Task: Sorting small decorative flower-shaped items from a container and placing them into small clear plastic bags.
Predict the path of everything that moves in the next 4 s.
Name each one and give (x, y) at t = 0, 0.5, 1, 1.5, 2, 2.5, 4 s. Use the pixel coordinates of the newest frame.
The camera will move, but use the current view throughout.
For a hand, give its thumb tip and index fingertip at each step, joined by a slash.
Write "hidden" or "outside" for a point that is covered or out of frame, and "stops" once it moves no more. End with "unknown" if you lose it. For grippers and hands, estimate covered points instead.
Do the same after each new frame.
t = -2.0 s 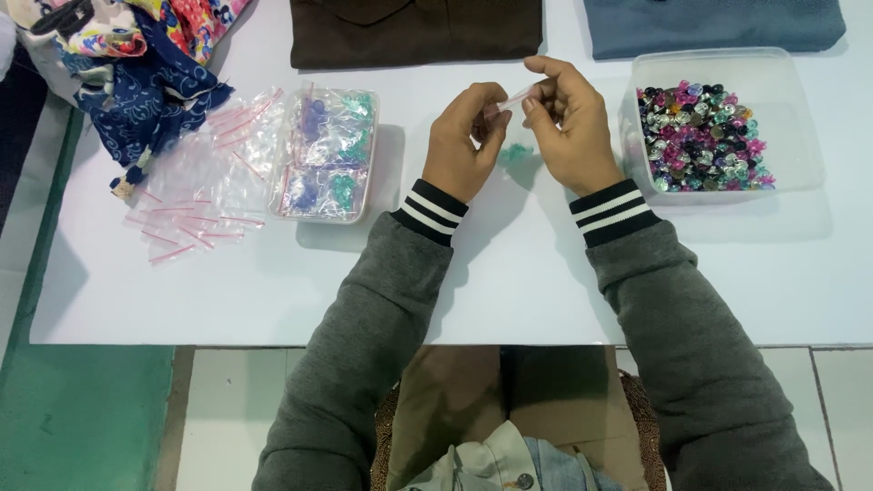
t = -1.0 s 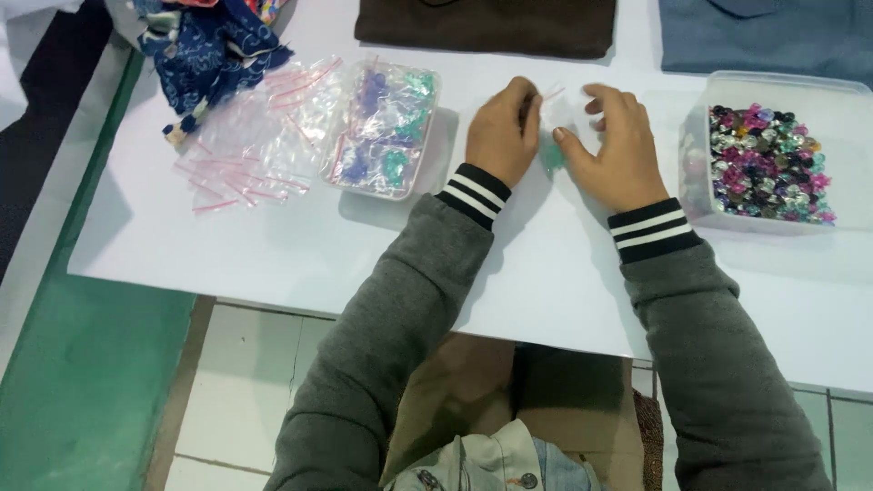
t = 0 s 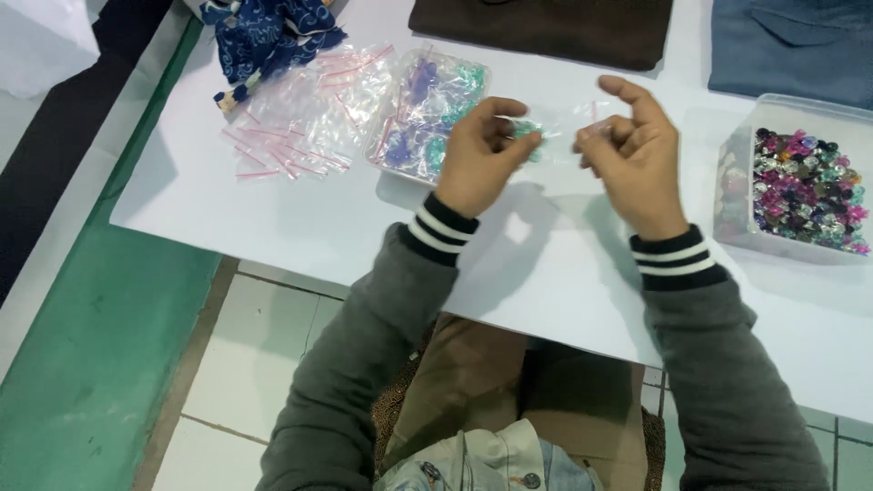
small clear zip bag of teal flower pieces: (552, 134) (418, 135) (412, 150) (435, 146) stops
left hand: (540, 134)/(527, 117) (399, 130)/(382, 113) (398, 145)/(403, 127) (422, 150)/(433, 131) (653, 127)/(667, 124) (688, 112)/(706, 103) (785, 150)/(780, 154)
right hand: (581, 133)/(599, 85) (438, 144)/(434, 117) (416, 173)/(421, 148) (527, 137)/(533, 125) (609, 182)/(618, 189) (863, 148)/(861, 152) (869, 152)/(830, 139)

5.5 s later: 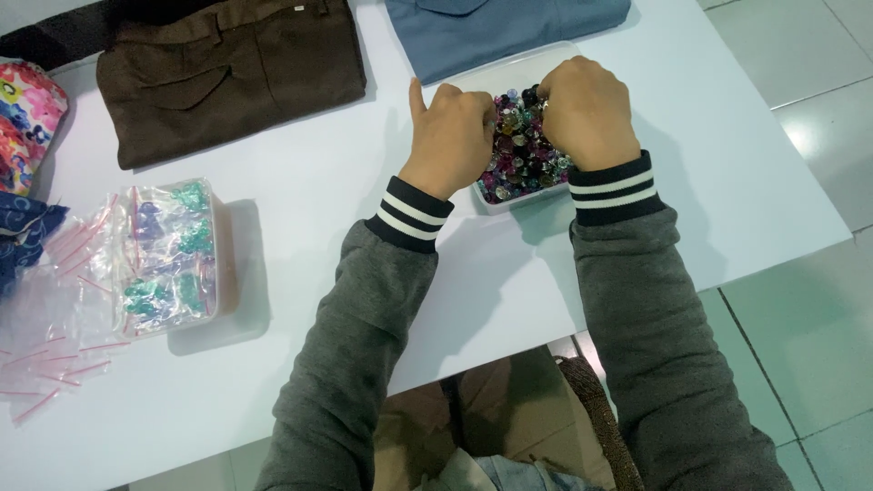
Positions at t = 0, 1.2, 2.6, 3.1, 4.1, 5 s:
right hand: (566, 116)/(540, 99) (550, 92)/(524, 92) (550, 92)/(524, 84) (567, 82)/(573, 103) (584, 131)/(558, 129) (573, 116)/(553, 122)

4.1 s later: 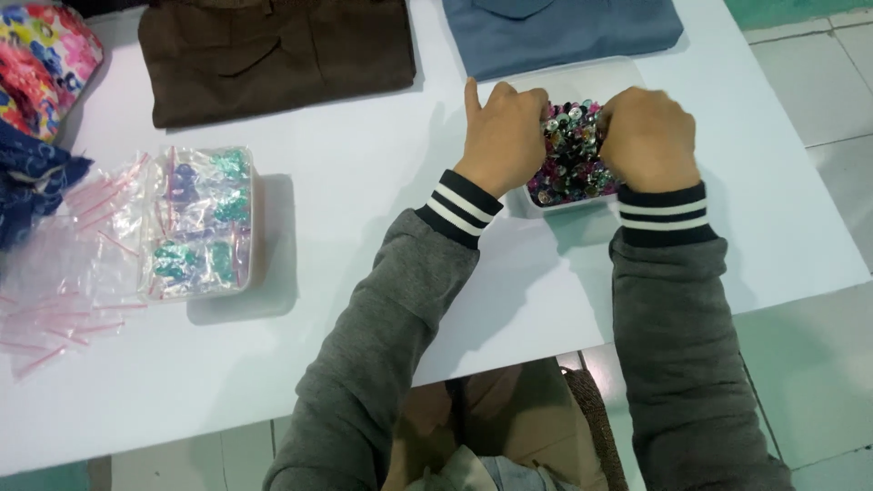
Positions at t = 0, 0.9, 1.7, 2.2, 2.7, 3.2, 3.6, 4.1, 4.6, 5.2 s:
teal flower-shaped piece: hidden hidden (540, 99) (536, 113) (540, 114) (516, 93) (405, 151) (377, 165) stops
teal flower-shaped piece: hidden hidden hidden hidden hidden (526, 87) (423, 151) (386, 162) stops
left hand: (520, 131)/(538, 127) (523, 130)/(543, 122) (536, 105)/(541, 99) (531, 117)/(539, 111) (533, 120)/(543, 113) (511, 101)/(519, 87) (403, 157)/(407, 143) (379, 170)/(381, 159) (381, 173)/(373, 152) (475, 157)/(479, 163)
right hand: (628, 149)/(600, 144) (619, 133)/(597, 137) (557, 98)/(556, 53) (626, 114)/(601, 98) (600, 114)/(585, 110) (531, 93)/(521, 80) (424, 156)/(416, 146) (400, 164)/(388, 128) (402, 171)/(389, 125) (549, 105)/(549, 102)

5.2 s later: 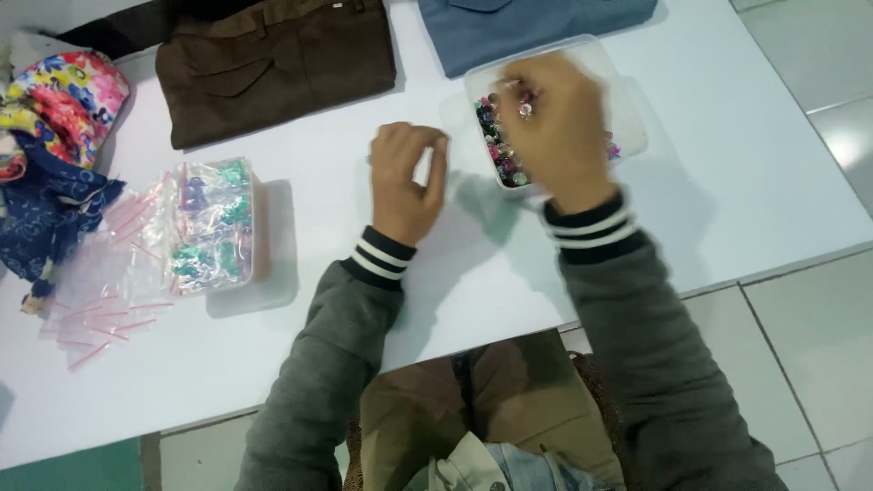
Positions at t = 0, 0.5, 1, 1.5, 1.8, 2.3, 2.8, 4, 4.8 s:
teal flower-shaped piece: hidden hidden hidden hidden hidden hidden hidden (503, 74) (365, 176)
teal flower-shaped piece: hidden hidden hidden hidden hidden hidden hidden (518, 69) (388, 166)
left hand: (438, 141)/(444, 147) (514, 128)/(531, 133) (538, 92)/(546, 85) (505, 100)/(522, 101) (493, 109)/(519, 98) (496, 100)/(511, 80) (492, 99)/(507, 97) (500, 85)/(505, 70) (361, 185)/(360, 171)
right hand: (504, 85)/(504, 82) (558, 122)/(550, 120) (554, 76)/(548, 82) (586, 101)/(578, 103) (564, 97)/(532, 97) (567, 101)/(550, 103) (506, 135)/(514, 126) (520, 76)/(519, 76) (384, 171)/(380, 167)

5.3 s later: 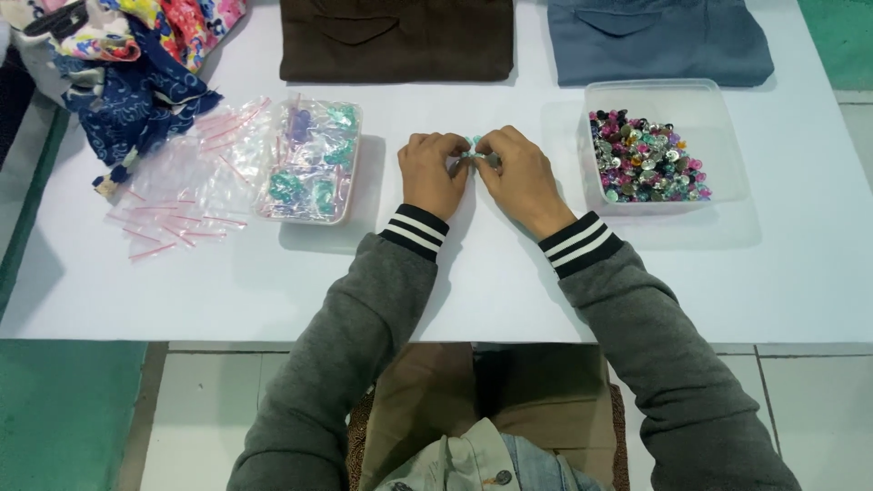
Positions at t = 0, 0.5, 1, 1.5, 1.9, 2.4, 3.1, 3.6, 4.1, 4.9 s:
teal flower-shaped piece: hidden hidden hidden hidden hidden hidden hidden (611, 114) (550, 142) (468, 178)
left hand: (462, 163)/(466, 151) (465, 162)/(464, 146) (489, 163)/(499, 156) (623, 124)/(635, 133) (618, 120)/(627, 134) (614, 136)/(626, 125) (598, 120)/(612, 124) (606, 124)/(623, 110) (576, 144)/(587, 131) (467, 186)/(468, 174)
right hand: (479, 161)/(479, 153) (482, 168)/(483, 153) (511, 169)/(506, 159) (698, 127)/(689, 114) (706, 116)/(696, 107) (651, 166)/(642, 177) (595, 175)/(594, 172) (591, 165)/(609, 159) (613, 128)/(621, 128) (506, 169)/(511, 166)

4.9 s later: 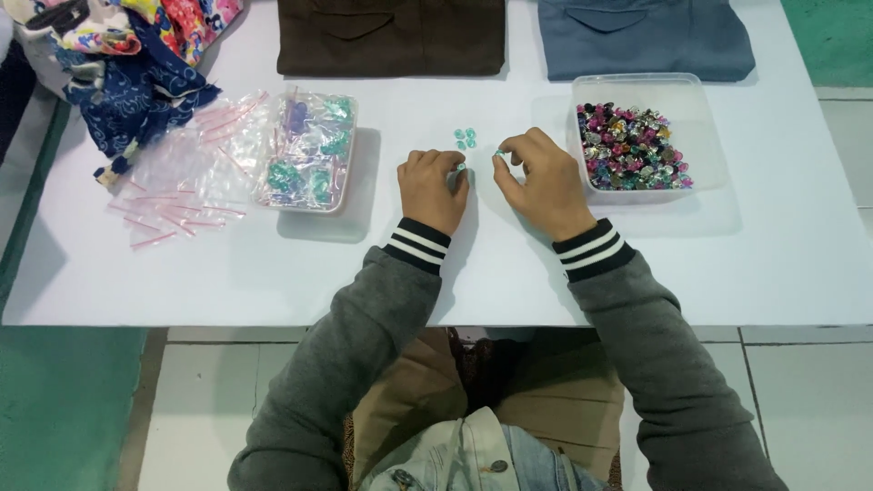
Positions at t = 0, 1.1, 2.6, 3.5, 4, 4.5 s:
teal flower-shaped piece: (461, 166) (459, 151) (456, 147) stops
teal flower-shaped piece: (498, 154) (472, 152) stops
left hand: (460, 174)/(461, 163) (447, 157)/(451, 145) (456, 154)/(456, 146) (475, 181)/(468, 200) (578, 160)/(593, 131) (588, 142)/(600, 128)
right hand: (497, 155)/(502, 152) (486, 153)/(484, 142) (476, 152)/(476, 147) (486, 203)/(515, 228) (622, 165)/(633, 152) (622, 131)/(633, 129)

